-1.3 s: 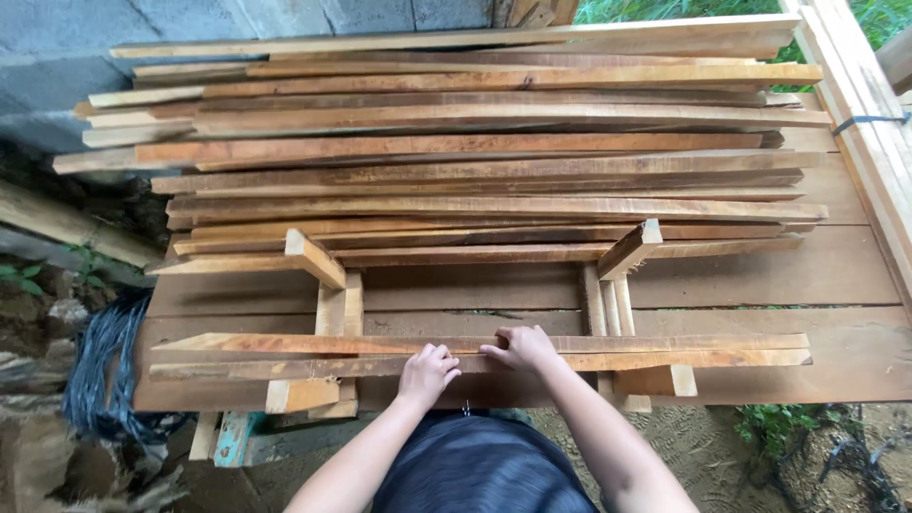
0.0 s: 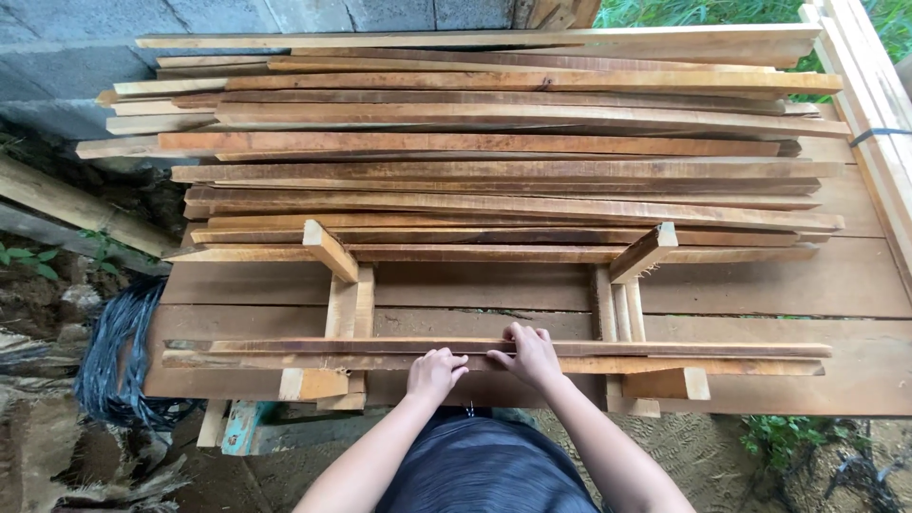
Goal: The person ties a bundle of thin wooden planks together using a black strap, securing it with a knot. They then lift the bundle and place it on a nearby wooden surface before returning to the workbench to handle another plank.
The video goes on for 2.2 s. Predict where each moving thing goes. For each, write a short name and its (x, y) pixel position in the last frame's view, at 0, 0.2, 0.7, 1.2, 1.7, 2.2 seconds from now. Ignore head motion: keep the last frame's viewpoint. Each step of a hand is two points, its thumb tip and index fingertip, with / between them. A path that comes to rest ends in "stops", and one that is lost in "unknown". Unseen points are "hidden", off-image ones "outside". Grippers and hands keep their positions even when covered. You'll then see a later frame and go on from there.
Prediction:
thin orange wooden plank: (499, 346) (496, 340) (496, 338) (496, 341) (497, 341) (489, 313)
thin brown wooden plank: (490, 363) (487, 361) (487, 361) (488, 361) (491, 360) (486, 326)
left hand: (465, 369)/(465, 361) (463, 369)/(465, 361) (463, 370)/(463, 362) (462, 369)/(462, 362) (449, 374)/(447, 324) (456, 333)/(450, 299)
right hand: (493, 356)/(507, 339) (494, 353)/(502, 331) (499, 351)/(506, 330) (493, 348)/(502, 334) (505, 380)/(511, 324) (510, 338)/(517, 301)

